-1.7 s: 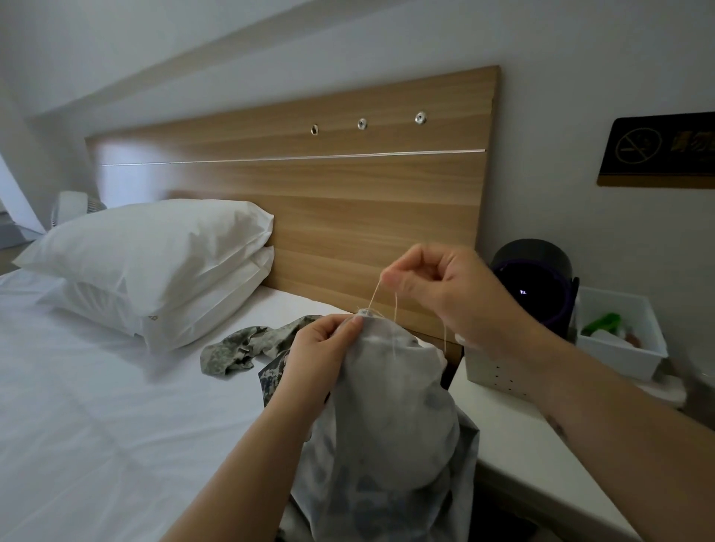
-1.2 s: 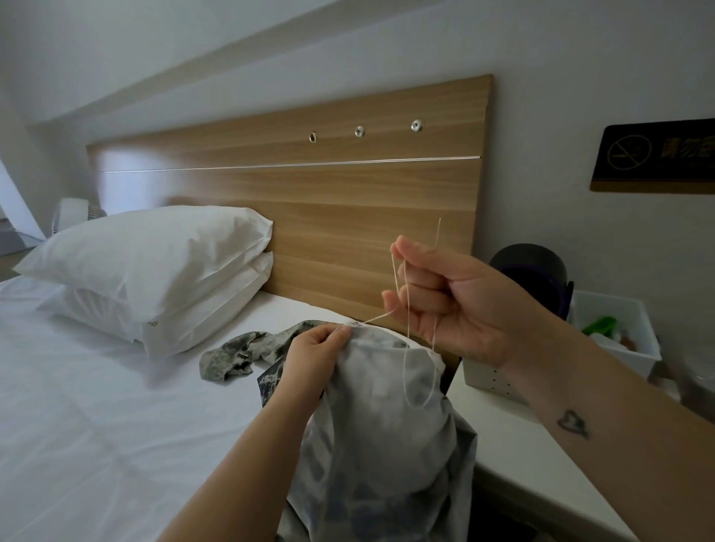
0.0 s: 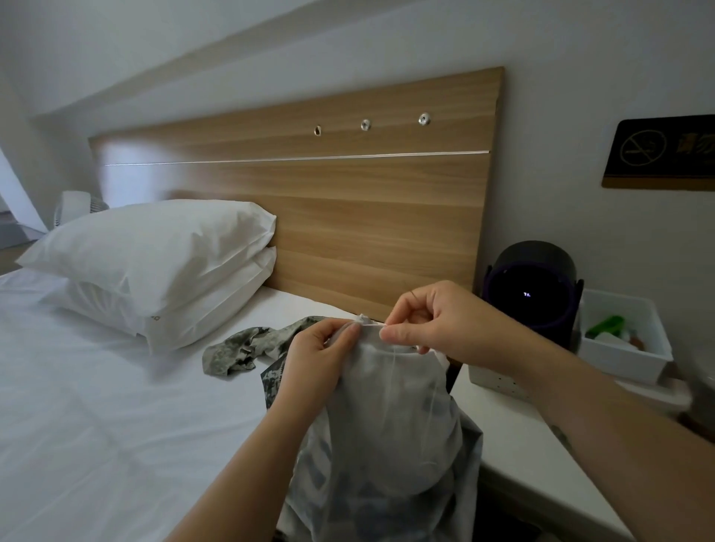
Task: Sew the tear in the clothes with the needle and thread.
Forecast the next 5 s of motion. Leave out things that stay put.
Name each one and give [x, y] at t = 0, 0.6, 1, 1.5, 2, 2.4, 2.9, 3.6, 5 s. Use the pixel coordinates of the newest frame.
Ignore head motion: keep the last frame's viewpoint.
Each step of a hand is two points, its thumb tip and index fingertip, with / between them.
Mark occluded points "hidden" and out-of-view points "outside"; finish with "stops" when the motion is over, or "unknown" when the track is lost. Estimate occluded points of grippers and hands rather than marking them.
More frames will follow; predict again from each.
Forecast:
sewing needle with white thread: [374, 325] [369, 331] [375, 313] [380, 326] [380, 336] [391, 341] [391, 327] [390, 347] [376, 316]
left hand: [357, 324]/[366, 326] [362, 329]/[374, 332] [367, 314]/[378, 317] [368, 331]/[381, 336] [371, 331]/[385, 331] [372, 332]/[386, 334] [379, 335]/[390, 345] [376, 332]/[388, 337] [373, 327]/[385, 324]
right hand: [373, 331]/[385, 338] [396, 308]/[388, 300] [384, 314]/[389, 314] [382, 316]/[389, 326] [367, 341]/[383, 348] [380, 344]/[389, 352] [386, 322]/[392, 327] [391, 344]/[387, 363] [382, 317]/[390, 306]

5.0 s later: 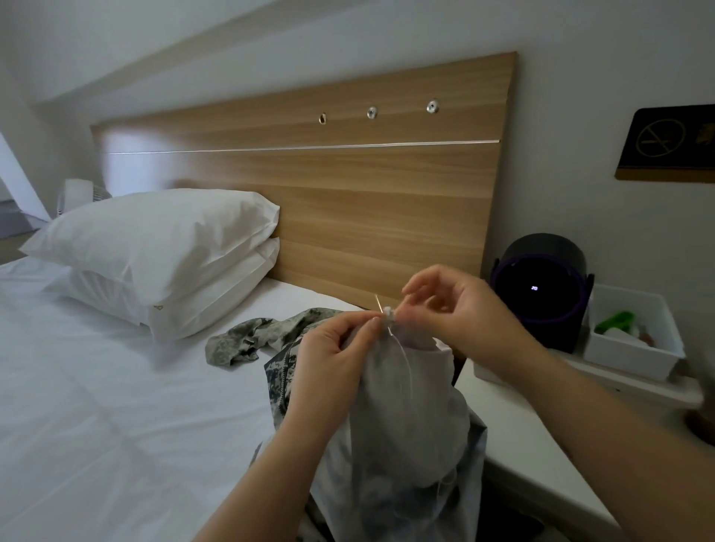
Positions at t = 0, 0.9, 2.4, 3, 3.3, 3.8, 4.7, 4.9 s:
sewing needle with white thread: [381, 307] [459, 308] [412, 322] [421, 323] [429, 333] [421, 342] [467, 238] [481, 234]
left hand: [378, 319]/[390, 315] [386, 326]/[399, 330] [393, 326]/[408, 329] [392, 338]/[399, 347] [383, 337]/[393, 345] [394, 332]/[401, 343] [375, 329]/[391, 330] [374, 326]/[387, 336]
right hand: [388, 309]/[396, 297] [459, 296]/[463, 307] [415, 329]/[420, 323] [431, 323]/[434, 317] [430, 335]/[436, 327] [426, 358]/[431, 348] [454, 249]/[466, 244] [468, 244]/[479, 239]

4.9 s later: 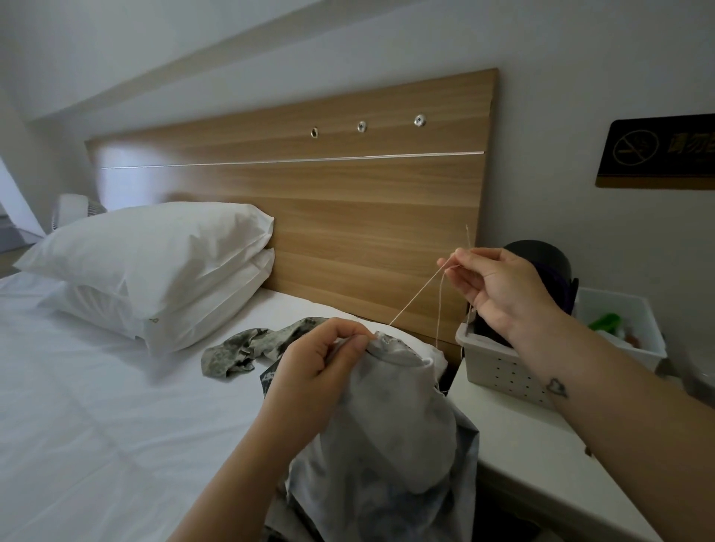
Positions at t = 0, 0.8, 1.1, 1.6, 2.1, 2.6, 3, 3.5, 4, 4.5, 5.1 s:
gray patterned garment with pale lining: [379, 434] [378, 432] [379, 417] [377, 428] [378, 429] [380, 428] [379, 429] [379, 428] [381, 430] [382, 439] [380, 439]
sewing needle with white thread: [467, 244] [397, 326] [406, 296] [396, 313] [405, 315] [404, 309] [405, 309] [402, 307] [408, 313] [412, 334] [411, 335]
left hand: [365, 334]/[377, 343] [370, 339]/[378, 348] [366, 313]/[377, 323] [353, 324]/[362, 342] [372, 342]/[361, 331] [381, 346]/[361, 365] [357, 332]/[342, 342] [353, 321]/[363, 338] [374, 321]/[378, 329] [388, 336]/[395, 351] [387, 337]/[392, 352]
right hand: [454, 253]/[464, 249] [392, 341]/[403, 332] [398, 304]/[409, 303] [388, 321]/[402, 321] [398, 324]/[412, 322] [397, 317]/[411, 317] [400, 317]/[413, 317] [396, 317]/[410, 316] [402, 321]/[418, 320] [415, 336]/[402, 339] [418, 336]/[403, 343]

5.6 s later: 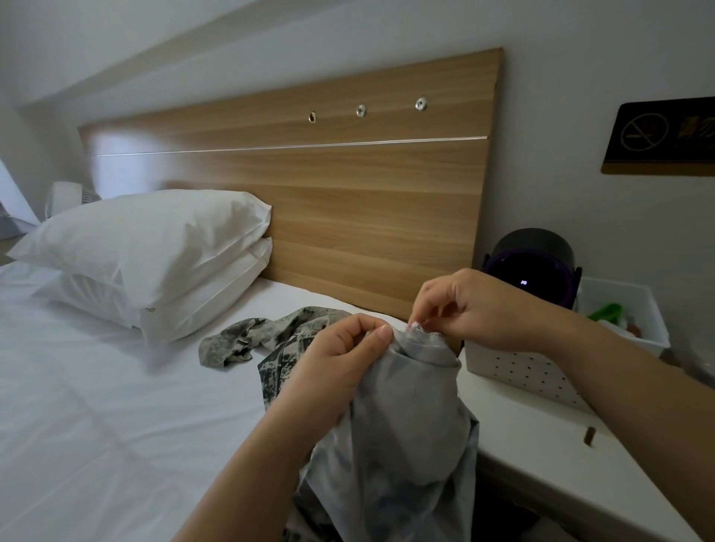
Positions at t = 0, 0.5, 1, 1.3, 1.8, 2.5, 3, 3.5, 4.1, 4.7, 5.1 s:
gray patterned garment with pale lining: [380, 429] [380, 427] [380, 422] stops
sewing needle with white thread: [408, 326] [389, 326] [381, 315] [436, 257] [371, 314] [366, 314] [483, 212] [394, 331] [368, 309] [379, 322] [392, 322]
left hand: [395, 328]/[402, 344] [388, 331]/[399, 345] [379, 323]/[400, 333] [342, 317]/[362, 328] [345, 314]/[368, 321] [348, 312]/[372, 318] [339, 313]/[358, 318] [332, 311]/[346, 316] [351, 312]/[363, 320] [375, 323]/[378, 337] [380, 332]/[382, 348]
right hand: [412, 325]/[404, 332] [407, 320]/[389, 310] [388, 305]/[384, 307] [436, 251]/[428, 254] [364, 313]/[371, 307] [363, 321]/[373, 326] [431, 205]/[442, 225] [392, 337]/[402, 334] [373, 313]/[381, 318] [391, 292]/[388, 297] [402, 319]/[406, 324]

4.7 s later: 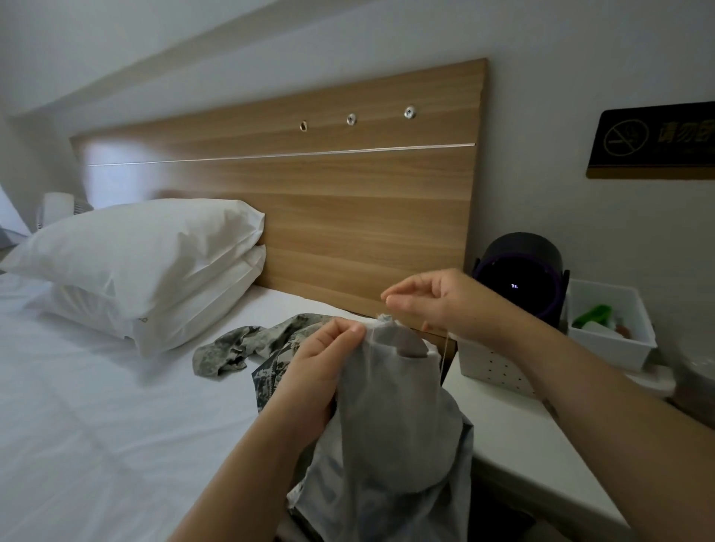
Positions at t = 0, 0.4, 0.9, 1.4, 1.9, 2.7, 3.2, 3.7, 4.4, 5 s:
gray patterned garment with pale lining: [373, 425] [371, 426] [371, 437] [368, 440] [368, 438] [367, 437] [368, 433] stops
sewing needle with white thread: [370, 329] [382, 329] [376, 343] [374, 355] [372, 351] [353, 347] [367, 338] [365, 331] [420, 292] [470, 306]
left hand: [366, 330]/[368, 344] [370, 339]/[373, 355] [368, 339]/[377, 348] [365, 341]/[376, 344] [361, 337]/[368, 342] [349, 328]/[361, 327] [353, 328]/[366, 325] [357, 328]/[368, 325] [363, 346]/[375, 345] [329, 321]/[338, 336]
right hand: [381, 299]/[379, 304] [391, 325]/[397, 331] [391, 319]/[375, 340] [375, 355]/[371, 379] [373, 354]/[373, 378] [356, 353]/[340, 347] [365, 348]/[368, 337] [356, 339]/[371, 331] [430, 274]/[419, 280] [474, 311]/[474, 317]

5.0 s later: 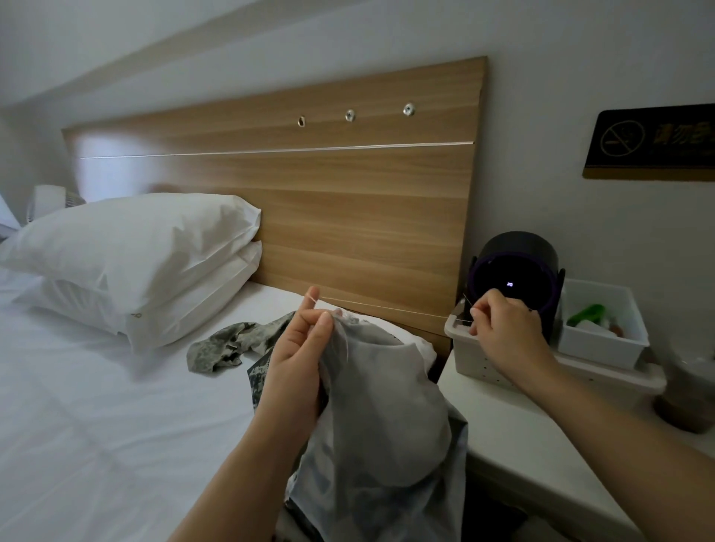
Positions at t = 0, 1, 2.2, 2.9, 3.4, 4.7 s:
gray patterned garment with pale lining: [369, 425] [366, 429] [370, 428] [373, 435] [374, 439] [375, 429]
sewing needle with white thread: [467, 304] [411, 271] [366, 317] [400, 339] [410, 351] [397, 294]
left hand: [327, 316]/[336, 332] [378, 347]/[383, 357] [359, 325]/[369, 337] [384, 359]/[391, 369] [384, 357]/[386, 377] [392, 337]/[398, 347]
right hand: [471, 308]/[471, 314] [404, 276]/[411, 277] [367, 299]/[367, 315] [396, 334]/[393, 342] [405, 349]/[401, 359] [399, 293]/[395, 299]

